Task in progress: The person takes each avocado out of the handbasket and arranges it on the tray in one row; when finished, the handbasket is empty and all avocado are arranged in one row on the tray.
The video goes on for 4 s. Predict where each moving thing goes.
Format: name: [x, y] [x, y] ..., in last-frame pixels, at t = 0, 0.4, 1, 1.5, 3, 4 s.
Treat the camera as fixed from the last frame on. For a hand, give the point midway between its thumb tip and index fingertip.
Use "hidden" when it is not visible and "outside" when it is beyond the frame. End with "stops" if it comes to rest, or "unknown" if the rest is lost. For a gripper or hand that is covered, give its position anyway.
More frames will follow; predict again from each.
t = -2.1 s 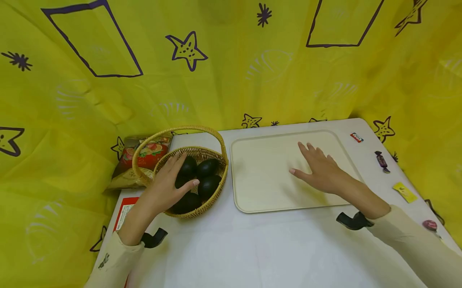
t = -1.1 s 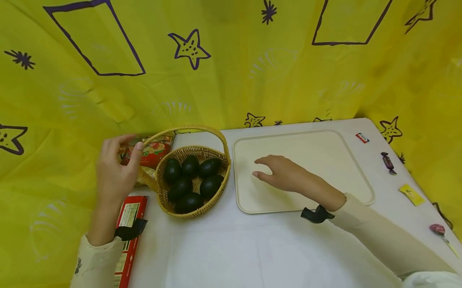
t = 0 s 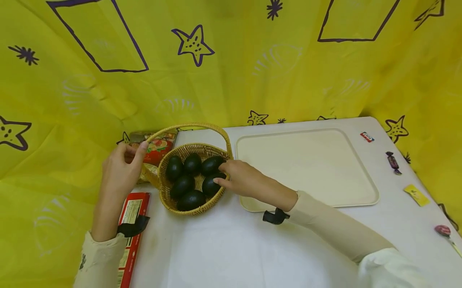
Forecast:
dark green avocado: [212, 185] [212, 185] [207, 187] [205, 187] [207, 185] [242, 167]
right hand: [221, 177] [216, 180] [212, 191] [209, 195] [212, 193] [246, 168]

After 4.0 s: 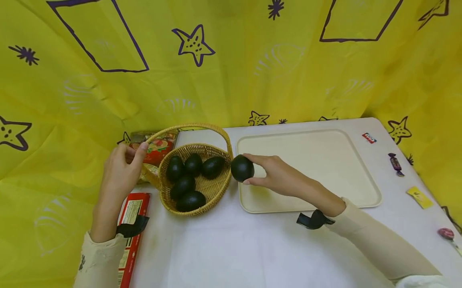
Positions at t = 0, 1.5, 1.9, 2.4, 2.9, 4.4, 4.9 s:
right hand: [246, 169] [248, 164] [249, 164] [249, 164] [238, 173] [206, 175] [207, 177]

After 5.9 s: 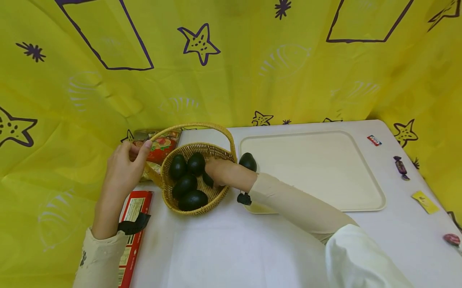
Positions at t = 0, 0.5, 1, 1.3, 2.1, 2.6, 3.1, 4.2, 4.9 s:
dark green avocado: [208, 177] [208, 176] [209, 172] [207, 170] [259, 162] [268, 163] stops
right hand: [215, 182] [212, 179] [210, 172] [210, 171] [263, 164] [272, 164] [270, 165] [273, 163] [239, 171]

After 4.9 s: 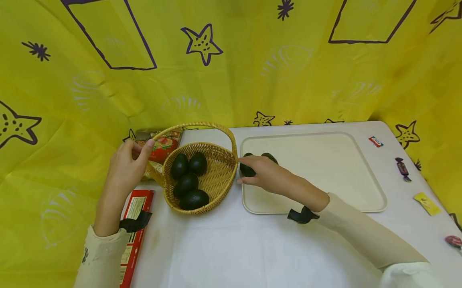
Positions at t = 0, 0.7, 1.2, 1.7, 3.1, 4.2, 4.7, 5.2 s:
dark green avocado: [198, 164] [198, 164] [192, 165] hidden [194, 164] [211, 175] [276, 155] [293, 160]
right hand: [241, 170] [199, 168] [198, 170] [201, 169] [202, 169] [217, 174] [282, 157] [299, 161]

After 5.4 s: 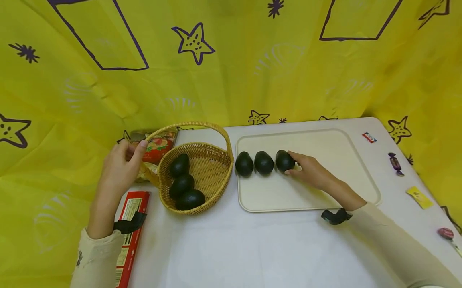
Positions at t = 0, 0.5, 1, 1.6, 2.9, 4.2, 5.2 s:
dark green avocado: [179, 165] [179, 165] [179, 165] [179, 165] [170, 169] [172, 167] [182, 159]
right hand: [291, 162] [288, 162] [279, 158] [197, 170] [177, 171] [180, 173] [187, 164]

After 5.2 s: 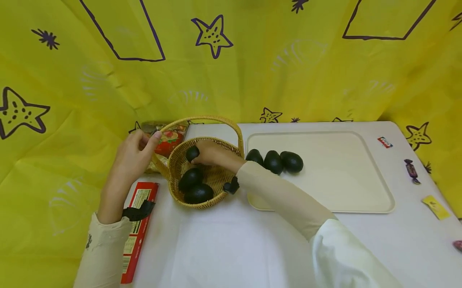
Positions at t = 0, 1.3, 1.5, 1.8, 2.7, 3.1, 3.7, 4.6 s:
dark green avocado: [193, 154] [277, 163] [301, 156] [314, 157] [313, 160] stops
right hand: [197, 159] [285, 163] [308, 157] [322, 157] [318, 160] [319, 161] [316, 146] [211, 165]

